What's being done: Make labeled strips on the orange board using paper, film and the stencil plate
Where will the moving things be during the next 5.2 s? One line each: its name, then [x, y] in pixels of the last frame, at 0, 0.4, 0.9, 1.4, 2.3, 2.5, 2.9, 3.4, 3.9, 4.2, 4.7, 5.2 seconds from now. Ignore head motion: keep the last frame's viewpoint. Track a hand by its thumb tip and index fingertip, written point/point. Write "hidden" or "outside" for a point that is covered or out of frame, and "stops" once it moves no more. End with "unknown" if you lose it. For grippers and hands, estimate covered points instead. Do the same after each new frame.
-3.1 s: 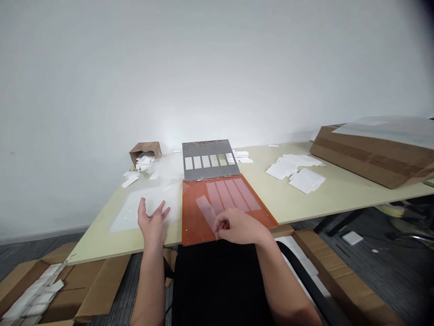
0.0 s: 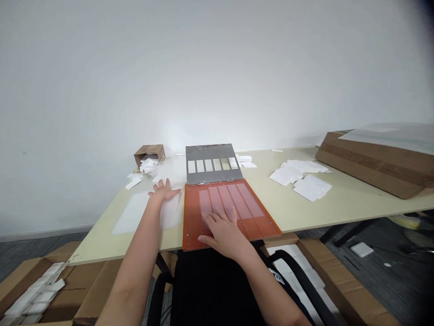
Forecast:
translucent film sheet: [145, 211] [145, 211] [145, 211] [145, 211] [149, 212] [148, 213] [150, 207] [172, 207] [184, 199] [194, 193] [167, 203] [206, 180]
left hand: [180, 188]/[169, 179] [175, 198]/[164, 188] [169, 220]/[159, 213] [167, 219]/[160, 212] [152, 217]/[144, 208] [146, 216]/[137, 209] [161, 209]/[154, 203] [180, 219]/[179, 208] [157, 231]/[153, 228] [161, 213]/[156, 204] [147, 214]/[140, 201] [176, 218]/[176, 208]
right hand: [199, 237]/[201, 216] [199, 235]/[201, 213] [198, 235]/[200, 219] [200, 238]/[200, 222] [212, 253]/[208, 235] [214, 254]/[209, 237] [204, 251]/[201, 236] [183, 214]/[183, 213] [216, 202]/[212, 202] [228, 196]/[223, 195] [196, 218]/[193, 220] [220, 198]/[220, 199]

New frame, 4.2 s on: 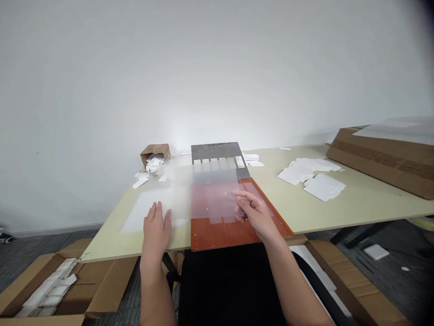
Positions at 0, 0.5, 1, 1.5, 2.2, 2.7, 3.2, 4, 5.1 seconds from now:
translucent film sheet: [202, 192] [174, 202] [214, 178] [210, 192] [201, 193] [188, 195] [176, 203] [175, 202] [178, 195]
left hand: [168, 212]/[163, 203] [155, 214]/[147, 201] [184, 217]/[183, 207] [210, 224]/[209, 210] [210, 224]/[215, 212] [204, 215]/[204, 214] [205, 217]/[204, 214] [204, 218]/[204, 215] [192, 215]/[202, 213]
right hand: [237, 196]/[231, 194] [204, 217]/[200, 219] [229, 197]/[229, 198] [215, 207]/[215, 206] [208, 218]/[209, 203] [209, 219]/[209, 212] [211, 219]/[203, 217] [208, 220]/[202, 220] [209, 214]/[206, 220]

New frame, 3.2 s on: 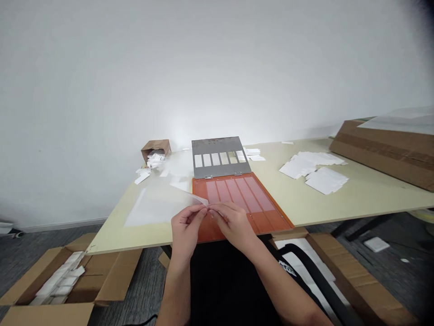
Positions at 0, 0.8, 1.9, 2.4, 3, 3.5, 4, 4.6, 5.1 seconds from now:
translucent film sheet: [178, 197] [177, 196] [179, 189] [183, 191] [179, 193] [174, 195] [162, 199] [160, 201] [157, 203]
left hand: [206, 210]/[206, 207] [205, 211]/[205, 209] [193, 208]/[203, 207] [200, 218]/[200, 202] [192, 215]/[185, 198] [189, 212]/[179, 198] [180, 207]/[167, 194] [176, 214]/[185, 199] [203, 216]/[206, 212]
right hand: [212, 212]/[205, 210] [209, 214]/[203, 213] [210, 207]/[207, 213] [213, 206]/[211, 213] [215, 210]/[211, 213] [216, 213]/[213, 217] [216, 220]/[211, 214] [210, 218]/[207, 218] [218, 212]/[216, 213]

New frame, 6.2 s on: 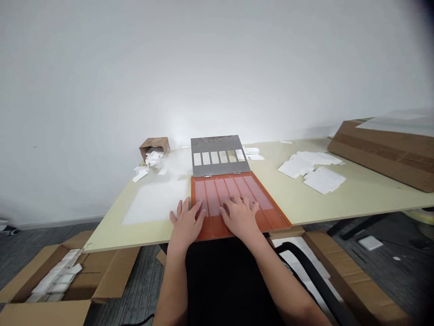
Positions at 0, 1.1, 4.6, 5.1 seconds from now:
gray metal stencil plate: [218, 156] [218, 156] [245, 163] [238, 193]
right hand: [223, 208]/[224, 207] [229, 206]/[232, 203] unknown

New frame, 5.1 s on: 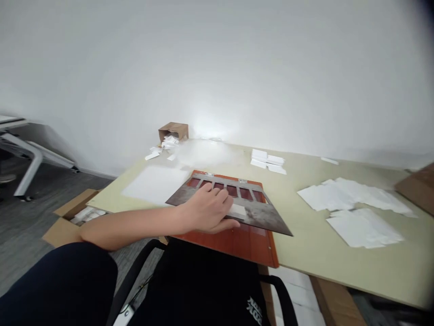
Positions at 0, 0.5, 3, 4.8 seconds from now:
gray metal stencil plate: [232, 202] [221, 205] [219, 209] [219, 209]
small stack of white paper labels: [277, 169] [277, 169] [271, 161] [275, 159]
left hand: [239, 226]/[223, 206] [228, 226]/[220, 221] unknown

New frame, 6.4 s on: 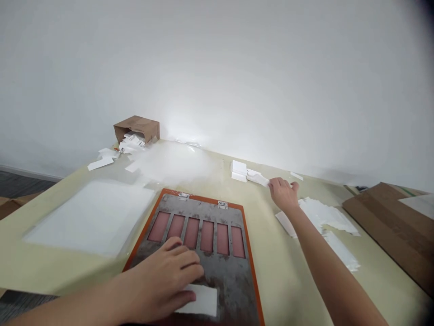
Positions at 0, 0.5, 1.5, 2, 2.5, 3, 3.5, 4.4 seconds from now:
small stack of white paper labels: [261, 180] [205, 187] [199, 190] [201, 193] stops
left hand: [196, 297]/[197, 284] [203, 197]/[200, 176] [197, 194]/[199, 185] [195, 194]/[196, 181] [195, 195]/[196, 184] stops
right hand: [271, 185]/[271, 184] [213, 192]/[211, 190] [200, 198]/[198, 180] [203, 197]/[203, 184] [203, 196]/[204, 183] [202, 197]/[205, 182] [202, 198]/[202, 186] [201, 198]/[204, 186]

